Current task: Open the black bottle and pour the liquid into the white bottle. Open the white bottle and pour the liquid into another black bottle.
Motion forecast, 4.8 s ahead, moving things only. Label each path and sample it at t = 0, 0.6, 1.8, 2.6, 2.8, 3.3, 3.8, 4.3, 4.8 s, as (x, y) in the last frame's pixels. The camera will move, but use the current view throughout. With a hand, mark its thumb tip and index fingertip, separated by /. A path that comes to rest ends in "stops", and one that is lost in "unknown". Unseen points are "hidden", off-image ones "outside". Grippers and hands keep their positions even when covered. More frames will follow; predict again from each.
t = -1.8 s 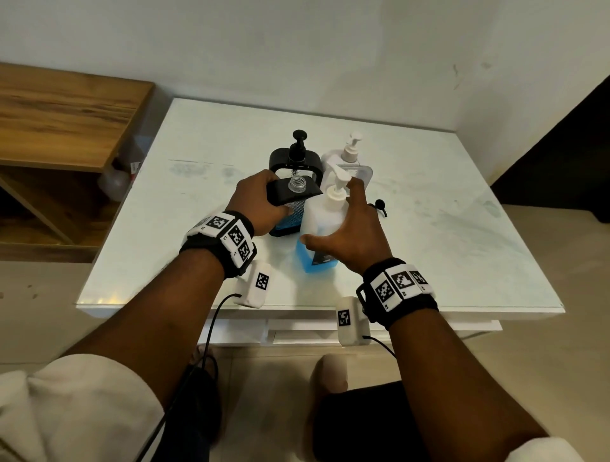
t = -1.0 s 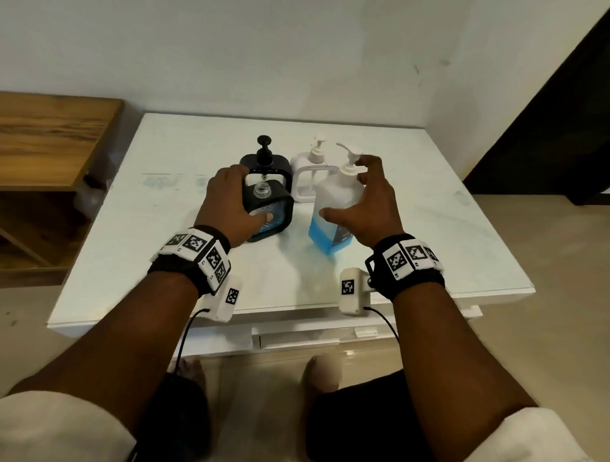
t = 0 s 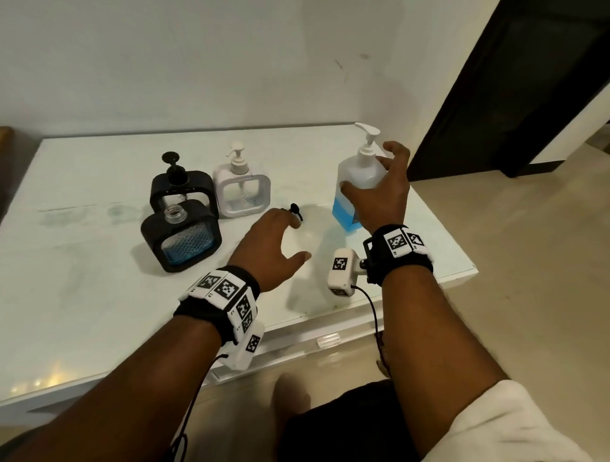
black square dispenser bottle with blue liquid: (182, 236) (182, 236) (187, 234) (206, 234) stops
black pump head with tube: (295, 211) (295, 211) (278, 210) (269, 156) (228, 141) (206, 135) (204, 179) (204, 201) (206, 199)
large translucent pump bottle of blue liquid: (357, 189) (354, 200) (283, 207) stops
left hand: (308, 254)/(297, 226) (313, 255)/(302, 230) (185, 241)/(167, 216) (205, 242)/(188, 214) (205, 242)/(190, 214) (206, 243)/(193, 215) (207, 242)/(195, 218) stops
right hand: (344, 181)/(384, 149) (345, 189)/(387, 165) (265, 197)/(291, 212) (262, 155)/(266, 166) (222, 152)/(226, 147) (202, 146)/(211, 136) (199, 195)/(206, 182) (205, 220)/(207, 203) (200, 207)/(208, 198)

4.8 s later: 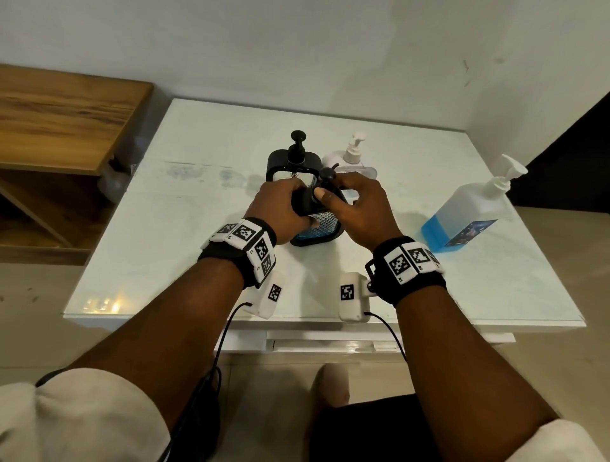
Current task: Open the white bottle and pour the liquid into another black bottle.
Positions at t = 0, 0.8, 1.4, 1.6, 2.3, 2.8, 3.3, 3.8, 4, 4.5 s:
right hand: (321, 189)/(325, 182) (312, 197)/(324, 186) (319, 193)/(328, 188) (311, 198)/(324, 187) (314, 195)/(330, 196) (317, 192)/(329, 192) (320, 191)/(327, 194) (321, 190)/(323, 192) (321, 190)/(323, 189) (320, 188)/(323, 186)

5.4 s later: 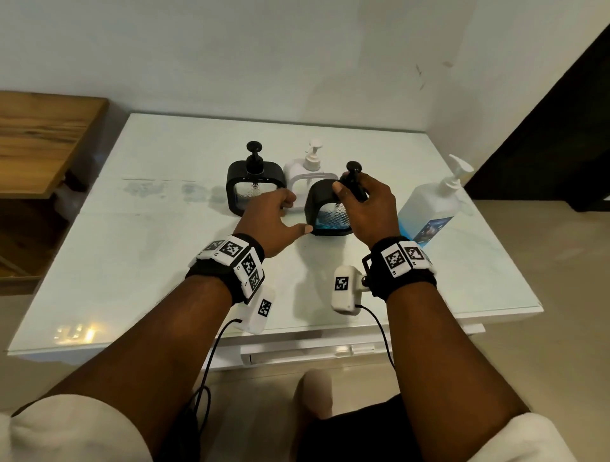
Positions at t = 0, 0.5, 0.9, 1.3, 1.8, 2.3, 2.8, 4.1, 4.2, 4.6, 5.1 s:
black square dispenser bottle with blue liquid: (329, 208) (357, 195) (361, 185) (361, 181) stops
black pump head with tube: (352, 177) (377, 168) (384, 159) (382, 156) stops
white square dispenser bottle: (305, 181) (305, 181) (305, 181) (305, 181) (305, 181) (305, 181) (307, 183) (265, 240) (262, 240) (257, 242) (253, 240)
white pump head with tube: (313, 155) (313, 155) (313, 155) (313, 155) (313, 155) (313, 155) (313, 155) (268, 211) (264, 211) (264, 213) (268, 200)
left hand: (312, 227)/(295, 201) (333, 225)/(319, 206) (327, 219)/(312, 203) (323, 219)/(309, 202) (307, 241)/(293, 216) (296, 270)/(283, 230) (296, 269)/(282, 230) (267, 247)/(256, 212) (266, 246)/(253, 212) (264, 242)/(258, 209) (268, 239)/(259, 222)
right hand: (339, 183)/(342, 180) (366, 172)/(369, 171) (372, 166)/(379, 163) (372, 162)/(390, 153) (340, 193)/(348, 184) (309, 182)/(336, 139) (313, 183)/(323, 155) (283, 239)/(282, 209) (278, 234)/(282, 206) (252, 215)/(273, 217) (260, 209)/(280, 221)

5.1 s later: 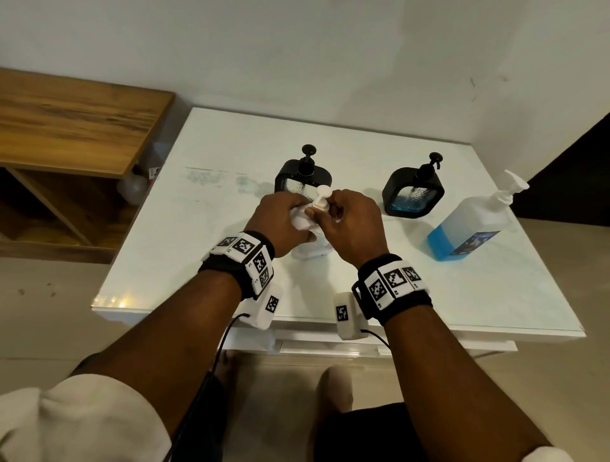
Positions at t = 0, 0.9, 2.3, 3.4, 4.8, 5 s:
white square dispenser bottle: (309, 235) (313, 232) (314, 231) (318, 229) (322, 227) (323, 229)
white pump head with tube: (321, 199) (324, 200) (323, 197) (337, 182) (387, 195) (373, 205)
left hand: (317, 236)/(312, 219) (314, 236)/(312, 215) (316, 236)/(310, 210) (318, 235)/(310, 206) (320, 233)/(315, 206) (320, 235)/(316, 206)
right hand: (314, 207)/(331, 220) (313, 212)/(332, 168) (319, 205)/(336, 161) (326, 189)/(351, 156) (369, 194)/(383, 191) (363, 208)/(382, 200)

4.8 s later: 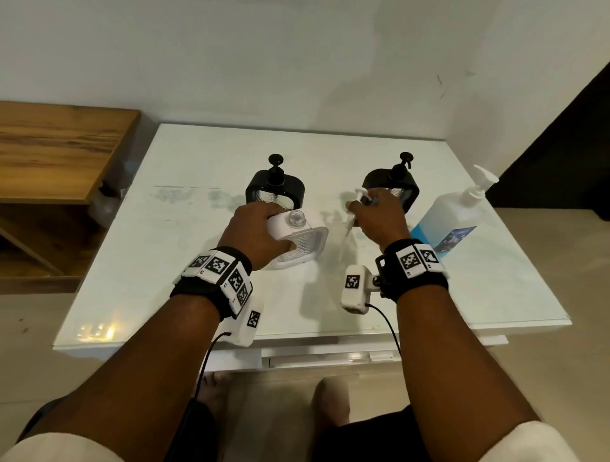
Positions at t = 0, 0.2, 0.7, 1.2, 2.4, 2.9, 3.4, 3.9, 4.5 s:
large translucent pump bottle of blue liquid: (446, 225) (446, 225) (446, 225) (446, 225) (417, 216) (315, 257) (307, 268) stops
white square dispenser bottle: (297, 238) (299, 239) (300, 239) (323, 236) (319, 236) (276, 240) (278, 239) (268, 211) (283, 204)
white pump head with tube: (360, 200) (348, 210) (334, 223) (358, 249) hidden hidden hidden hidden hidden
left hand: (295, 245)/(288, 217) (295, 246)/(289, 217) (297, 246)/(289, 216) (321, 241)/(310, 214) (317, 242)/(307, 218) (281, 248)/(268, 227) (281, 252)/(271, 232) (272, 229)/(252, 213) (303, 215)/(288, 180)
right hand: (342, 200)/(358, 195) (339, 214)/(359, 204) (331, 223)/(347, 219) (440, 183)/(443, 188) (388, 200)/(427, 188) (307, 239)/(333, 212) (297, 245)/(316, 208) (307, 222)/(304, 220) (329, 194)/(304, 231)

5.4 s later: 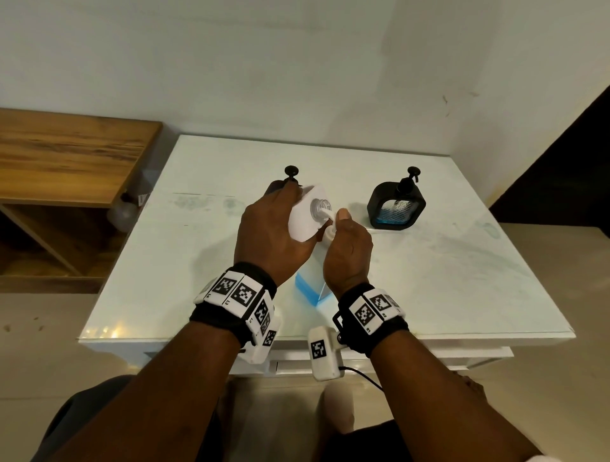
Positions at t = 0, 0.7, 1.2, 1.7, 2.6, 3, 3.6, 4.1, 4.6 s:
right hand: (345, 205)/(312, 218) (344, 212)/(314, 220) (340, 211)/(312, 228) (337, 209)/(313, 229) (336, 210)/(313, 232) (338, 214)/(330, 236) stops

